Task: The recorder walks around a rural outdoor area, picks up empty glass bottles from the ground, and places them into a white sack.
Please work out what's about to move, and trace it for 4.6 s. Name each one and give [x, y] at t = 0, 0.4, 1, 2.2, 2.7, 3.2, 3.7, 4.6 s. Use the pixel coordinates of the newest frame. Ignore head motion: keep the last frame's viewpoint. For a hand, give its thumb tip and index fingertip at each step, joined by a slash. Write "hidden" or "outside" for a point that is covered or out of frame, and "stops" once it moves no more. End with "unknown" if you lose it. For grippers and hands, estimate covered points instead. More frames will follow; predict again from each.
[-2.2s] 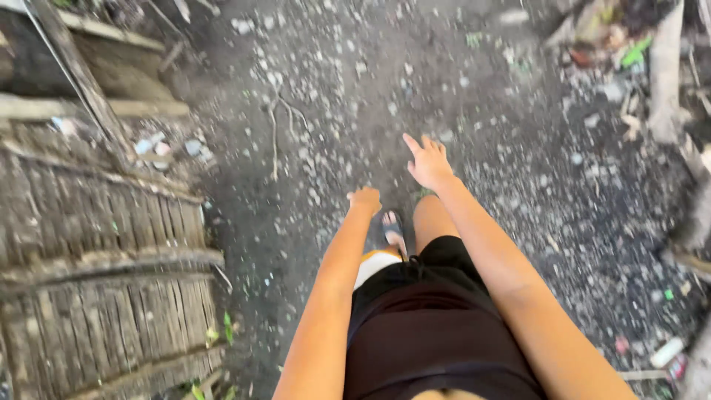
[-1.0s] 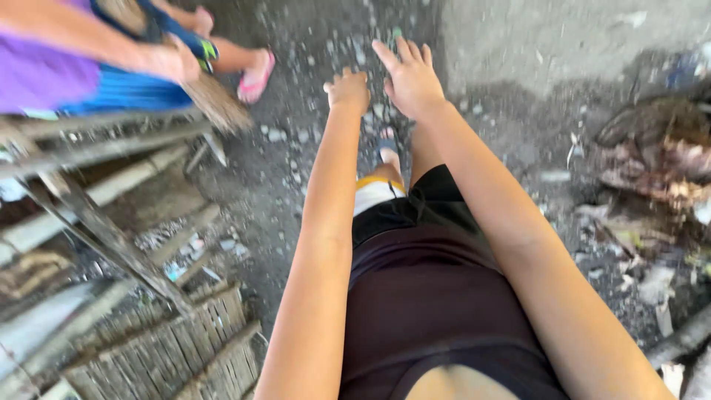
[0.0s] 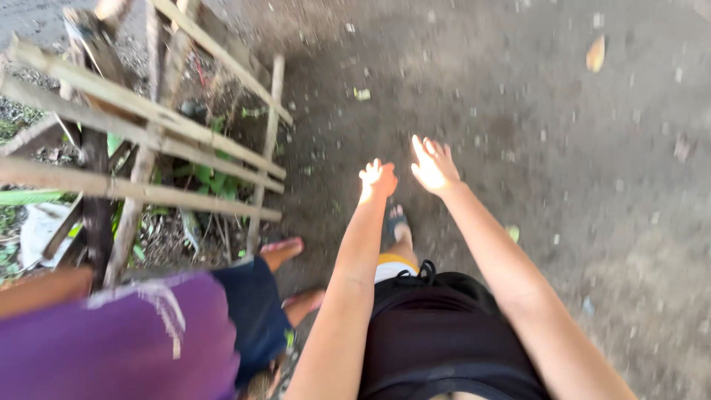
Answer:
left hand: [394, 180]/[391, 168] [367, 77]/[365, 69] outside outside outside outside/[8, 3] outside outside
right hand: [414, 163]/[416, 133] [380, 57]/[378, 25] outside outside outside outside outside outside

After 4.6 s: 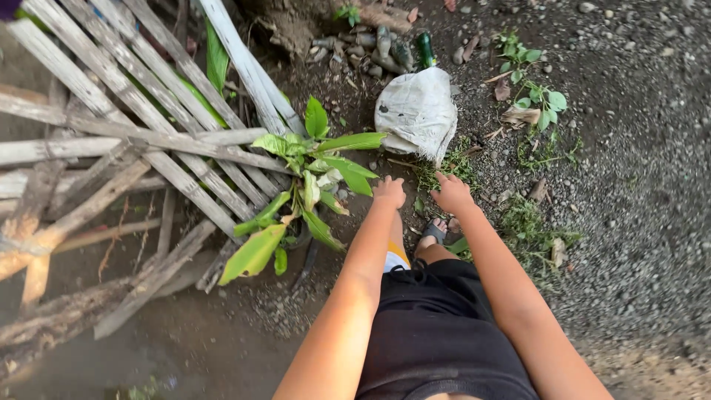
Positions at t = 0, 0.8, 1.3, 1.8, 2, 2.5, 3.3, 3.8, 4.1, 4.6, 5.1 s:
clear glass bottle with green label: [383, 44] [383, 44] [383, 44] [383, 44] [383, 44] [383, 44] [398, 42] [406, 44] stops
small muddy bottle with blue label: hidden hidden hidden hidden hidden [368, 46] [368, 46] [364, 49] [361, 49] [357, 44] [398, 64]
left hand: [402, 195]/[401, 181] [385, 116]/[381, 111] [417, 82]/[411, 79] [450, 51]/[437, 55] [445, 66]/[434, 71] [403, 94]/[391, 94] [393, 89]/[388, 97] [392, 92]/[387, 99] stops
right hand: [432, 194]/[438, 171] [426, 95]/[433, 67] [465, 36]/[463, 9] [478, 31]/[465, 21] [480, 44]/[460, 41] [407, 72]/[398, 67] [404, 62]/[403, 59] [375, 49]/[376, 46] [372, 50]/[372, 43] [369, 57]/[372, 40] [406, 75]/[416, 63]

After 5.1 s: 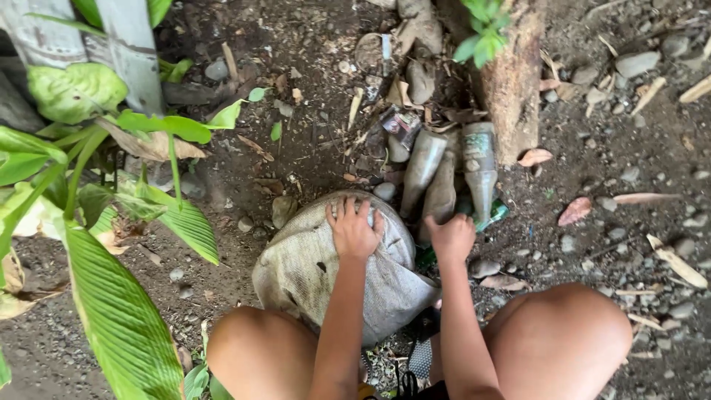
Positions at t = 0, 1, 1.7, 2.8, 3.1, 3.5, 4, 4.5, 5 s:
small muddy bottle with blue label: [441, 191] [445, 221] stops
brownish dirt-coated glass bottle: hidden outside [488, 107] [490, 195] stops
left hand: [375, 211]/[363, 201] [380, 215]/[371, 204] [389, 219]/[378, 212] [391, 224]/[378, 212] [389, 227]/[377, 214] [386, 223]/[375, 210] [374, 206]/[360, 188] [303, 154]/[289, 131] outside
right hand: [428, 215]/[458, 219] outside [489, 120]/[508, 105] [497, 247]/[512, 235] [406, 239]/[412, 222] [390, 285]/[416, 236] [380, 240]/[385, 225] [358, 248]/[357, 206] [380, 231]/[404, 193]

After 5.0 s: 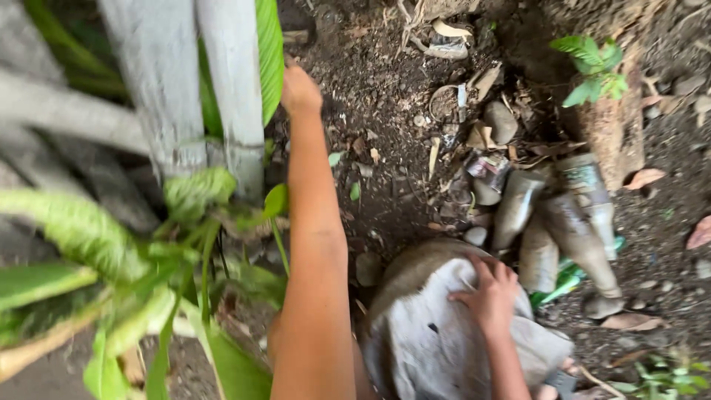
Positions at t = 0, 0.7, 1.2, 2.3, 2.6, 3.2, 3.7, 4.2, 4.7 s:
large dirty glass bottle with colorful label: hidden hidden [290, 43] [465, 185] [464, 185] [459, 183] [469, 186] [453, 183] [459, 143]
left hand: [295, 65]/[274, 46] [290, 65]/[257, 34] [290, 86]/[264, 39] [450, 194]/[490, 177] [470, 215]/[472, 205] [489, 226]/[492, 224] [483, 228]/[509, 211] [458, 154]/[419, 160] [472, 138]/[428, 107]
right hand: [451, 297]/[472, 254] [448, 284]/[474, 244] [448, 281]/[472, 243] [495, 281]/[530, 267] [581, 276]/[613, 260] [575, 272]/[603, 272] [566, 270]/[595, 268] [531, 284]/[573, 283] [532, 287]/[567, 283]

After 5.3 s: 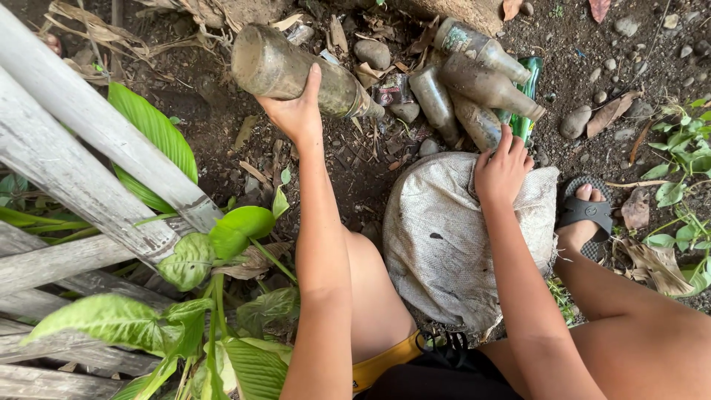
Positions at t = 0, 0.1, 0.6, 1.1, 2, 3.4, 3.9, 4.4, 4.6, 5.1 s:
large dirty glass bottle with colorful label: [302, 76] [298, 73] [297, 63] [303, 83] [279, 82] [292, 81] [298, 81] [255, 76] [259, 71] [263, 67]
left hand: [313, 68]/[255, 67] [312, 67]/[254, 65] [318, 63]/[256, 52] [277, 65]/[252, 70] [267, 70]/[228, 80] [273, 64]/[235, 75] [252, 73]/[263, 91] [258, 64]/[203, 84] [274, 61]/[209, 77] [279, 61]/[212, 72]

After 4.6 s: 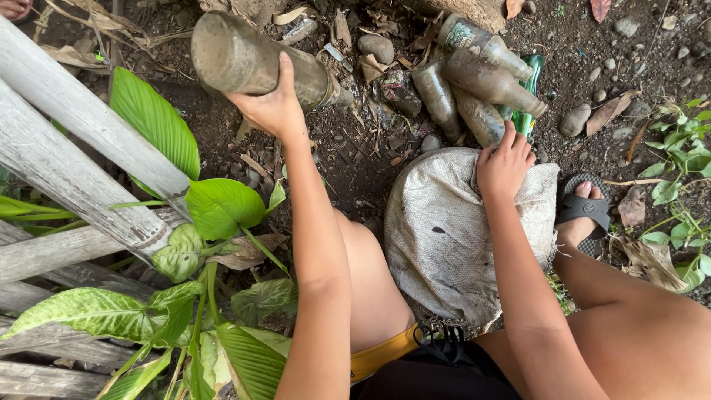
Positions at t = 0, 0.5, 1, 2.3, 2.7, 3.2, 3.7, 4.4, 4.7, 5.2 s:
large dirty glass bottle with colorful label: [268, 67] [272, 63] [316, 56] [322, 58] [319, 60] [311, 60] [310, 55] [309, 54] [310, 50] [310, 48]
left hand: [283, 57]/[216, 72] [288, 57]/[220, 67] [345, 59]/[276, 49] [349, 57]/[282, 48] [346, 58]/[285, 50] [339, 57]/[274, 49] [339, 56]/[275, 49] [338, 55]/[274, 47] [341, 53]/[275, 44] [338, 49]/[271, 40]

